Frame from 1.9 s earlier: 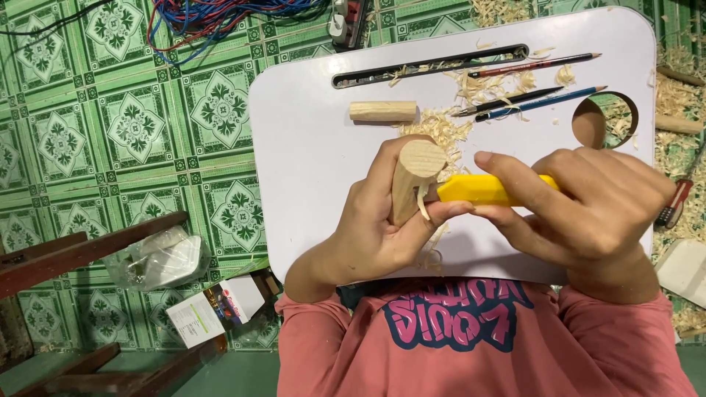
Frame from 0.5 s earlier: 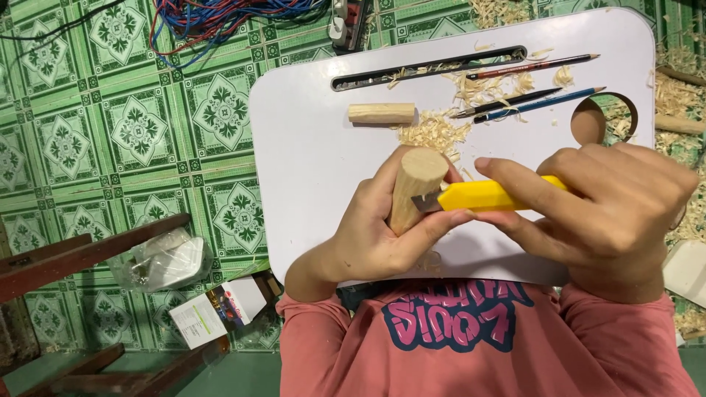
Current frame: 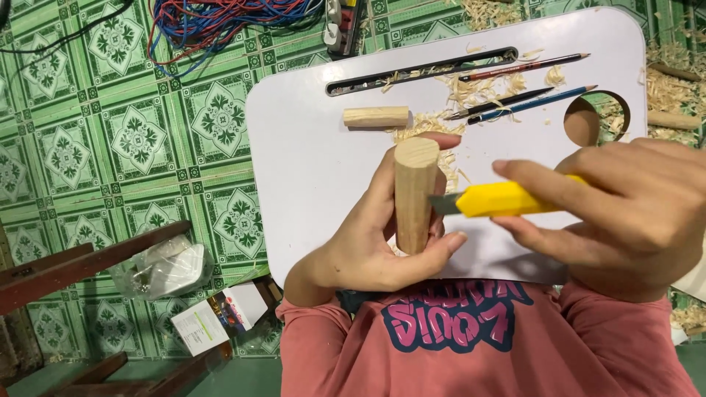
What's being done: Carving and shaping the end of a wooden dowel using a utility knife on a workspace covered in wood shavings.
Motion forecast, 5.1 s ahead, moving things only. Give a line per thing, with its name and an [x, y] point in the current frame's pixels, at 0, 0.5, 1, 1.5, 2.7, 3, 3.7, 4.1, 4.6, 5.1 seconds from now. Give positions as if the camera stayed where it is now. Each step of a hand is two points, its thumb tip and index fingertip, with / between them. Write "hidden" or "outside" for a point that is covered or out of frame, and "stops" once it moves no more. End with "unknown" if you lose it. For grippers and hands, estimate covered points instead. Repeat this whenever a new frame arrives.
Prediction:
long thick wooden dowel: [415, 195] [414, 190] [404, 185] [395, 190] [409, 193] [409, 191] [399, 190] [404, 197] [398, 197] [408, 198]
yellow utility knife: [509, 197] [497, 204] [483, 188] [478, 196] [490, 201] [490, 200] [483, 192] [488, 197] [484, 203] [487, 197]
left hand: [462, 239]/[457, 144] [463, 230]/[438, 151] [449, 210]/[422, 145] [448, 223]/[428, 167] [460, 229]/[435, 155] [460, 229]/[426, 146] [449, 217]/[415, 152] [452, 221]/[424, 165] [454, 229]/[426, 159] [455, 219]/[431, 170]
right hand: [495, 210]/[505, 160] [493, 219]/[486, 165] [470, 215]/[472, 149] [467, 218]/[465, 160] [492, 216]/[483, 164] [493, 216]/[483, 158] [471, 214]/[476, 151] [487, 217]/[481, 158] [479, 216]/[472, 163] [476, 212]/[484, 160]

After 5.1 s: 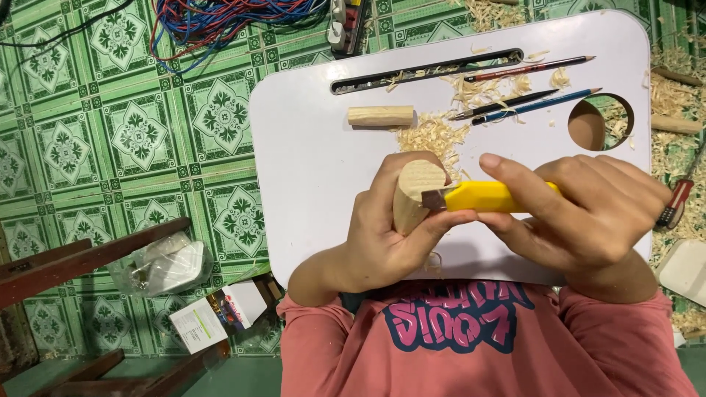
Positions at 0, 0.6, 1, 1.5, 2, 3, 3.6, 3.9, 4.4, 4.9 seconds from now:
long thick wooden dowel: [414, 196] [414, 197] [415, 194] [418, 191] [415, 194] [422, 192] [415, 187] [416, 187] [421, 188] [427, 187]
yellow utility knife: [493, 196] [493, 201] [502, 195] [491, 201] [507, 176] [506, 202] [495, 192] [525, 189] [497, 209] [499, 212]
left hand: [461, 218]/[437, 169] [465, 226]/[430, 165] [477, 237]/[442, 153] [467, 230]/[433, 153] [463, 207]/[431, 168] [472, 226]/[449, 148] [458, 214]/[422, 145] [467, 220]/[441, 139] [454, 247]/[441, 140] [469, 236]/[453, 142]
right hand: [482, 211]/[490, 160] [491, 218]/[485, 160] [490, 209]/[494, 153] [487, 220]/[480, 160] [494, 200]/[509, 133] [507, 218]/[500, 163] [476, 215]/[487, 155] [509, 210]/[520, 143] [494, 223]/[487, 170] [498, 227]/[486, 175]

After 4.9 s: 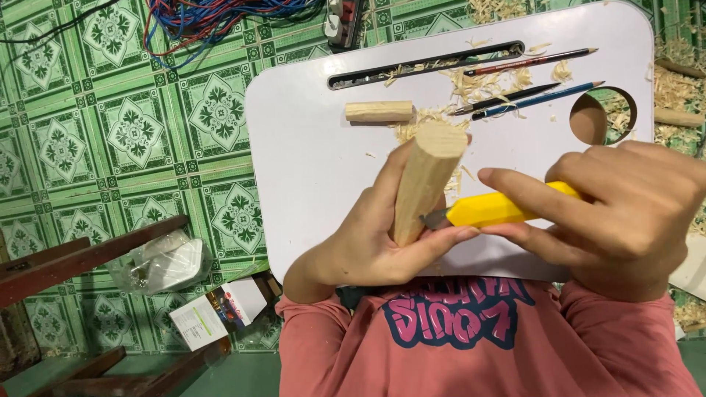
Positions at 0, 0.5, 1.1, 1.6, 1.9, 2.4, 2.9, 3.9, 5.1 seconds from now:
long thick wooden dowel: [426, 182] [423, 193] [415, 188] [422, 192] [413, 187] [399, 176] [419, 167] [414, 171] [402, 177]
yellow utility knife: [500, 207] [502, 214] [498, 209] [497, 214] [496, 201] [491, 199] [489, 198] [483, 194] [479, 188]
left hand: [469, 232]/[453, 137] [465, 243]/[436, 147] [467, 236]/[446, 154] [462, 241]/[438, 153] [462, 227]/[424, 153] [464, 227]/[432, 129] [471, 218]/[441, 113] [460, 216]/[446, 126] [458, 204]/[418, 124]
right hand: [498, 223]/[486, 170] [495, 232]/[488, 183] [496, 225]/[490, 172] [486, 236]/[485, 179] [474, 228]/[488, 162] [485, 215]/[481, 162] [471, 216]/[480, 164] [464, 211]/[474, 160] [458, 207]/[474, 150]

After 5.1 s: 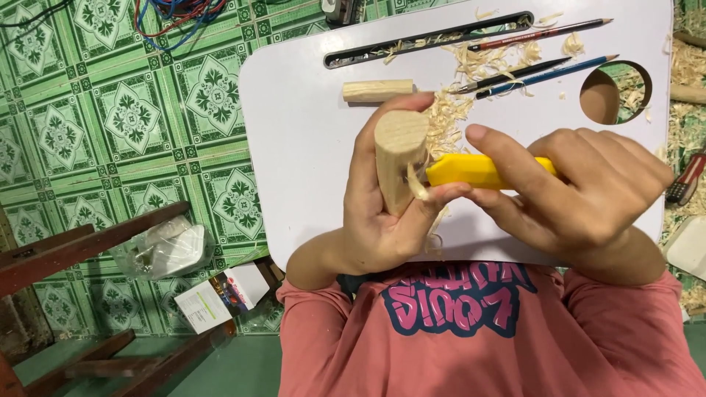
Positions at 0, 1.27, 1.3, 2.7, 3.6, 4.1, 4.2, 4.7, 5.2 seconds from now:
long thick wooden dowel: [399, 161] [410, 168] [412, 170] [406, 168] [401, 177] [409, 172] [411, 171] [401, 173] [391, 175]
yellow utility knife: [482, 171] [490, 188] [491, 190] [494, 179] [498, 190] [494, 184] [494, 184] [487, 182] [476, 179]
left hand: [458, 188]/[416, 103] [467, 216]/[444, 105] [468, 219]/[446, 109] [465, 204]/[423, 119] [469, 220]/[412, 120] [462, 212]/[428, 125] [463, 211]/[426, 125] [455, 201]/[423, 132] [443, 198]/[429, 147]
right hand: [459, 192]/[477, 131] [488, 205]/[474, 149] [492, 205]/[475, 153] [480, 200]/[482, 131] [489, 212]/[489, 142] [477, 207]/[483, 136] [479, 207]/[482, 137] [463, 207]/[482, 136] [456, 194]/[466, 138]

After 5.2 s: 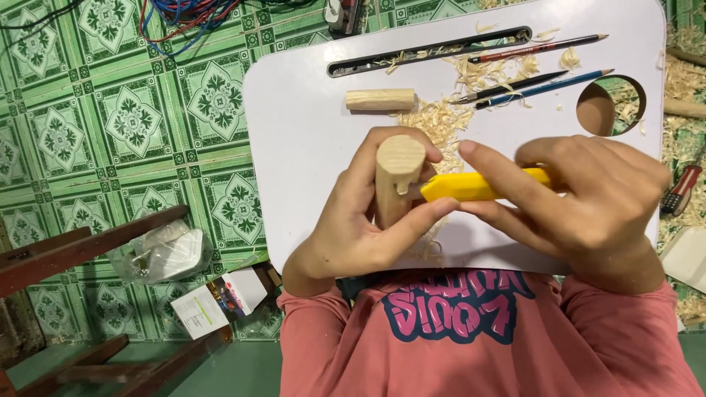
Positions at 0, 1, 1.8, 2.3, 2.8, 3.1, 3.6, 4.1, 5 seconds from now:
long thick wooden dowel: [396, 182] [403, 191] [410, 177] [404, 167] [403, 167] [405, 167] [405, 179] [419, 186] [405, 172]
yellow utility knife: [478, 186] [530, 171] [552, 176] [476, 216] [485, 215] [489, 222] [489, 229] [489, 235] [486, 222]
left hand: [446, 205]/[433, 155] [463, 221]/[434, 158] [396, 190]/[425, 107] [347, 164]/[408, 91] [460, 246]/[397, 96] [462, 284]/[419, 105] [460, 258]/[432, 134] [461, 263]/[450, 168] [465, 253]/[445, 174]
right hand: [458, 201]/[468, 147] [507, 193]/[524, 118] [529, 197]/[557, 137] [467, 242]/[481, 184] [475, 237]/[479, 178] [488, 245]/[482, 182] [482, 248]/[476, 193] [481, 259]/[479, 199] [482, 248]/[473, 187]

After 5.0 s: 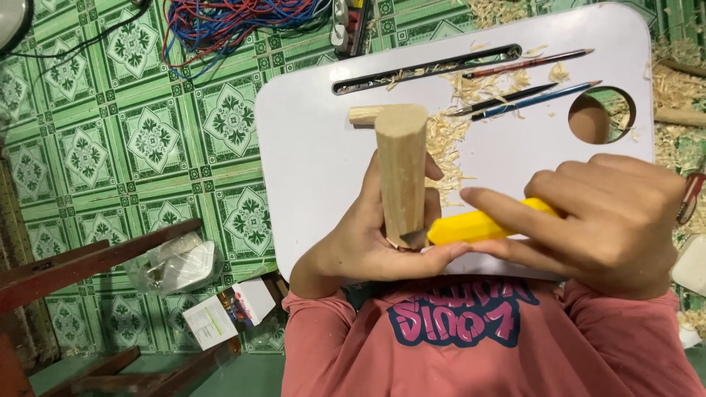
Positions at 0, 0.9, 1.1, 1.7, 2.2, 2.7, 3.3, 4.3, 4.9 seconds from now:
long thick wooden dowel: [403, 176] [406, 181] [403, 180] [401, 167] [384, 165] [421, 167] [426, 174] [399, 171] [401, 166]
yellow utility knife: [482, 224] [482, 221] [480, 218] [482, 204] [488, 211] [483, 212] [486, 211] [479, 206] [478, 203]
left hand: [461, 254]/[440, 178] [459, 242]/[438, 177] [459, 239]/[435, 171] [471, 249]/[439, 149] [374, 192]/[431, 176] [454, 249]/[437, 140] [453, 237]/[428, 152] [451, 231]/[419, 127] [448, 232]/[396, 117]
right hand: [478, 249]/[469, 191] [475, 243]/[469, 184] [479, 236]/[467, 181] [472, 224]/[481, 169] [487, 231]/[475, 175] [473, 231]/[467, 178] [476, 228]/[473, 178] [470, 224]/[464, 171] [468, 221]/[462, 164]

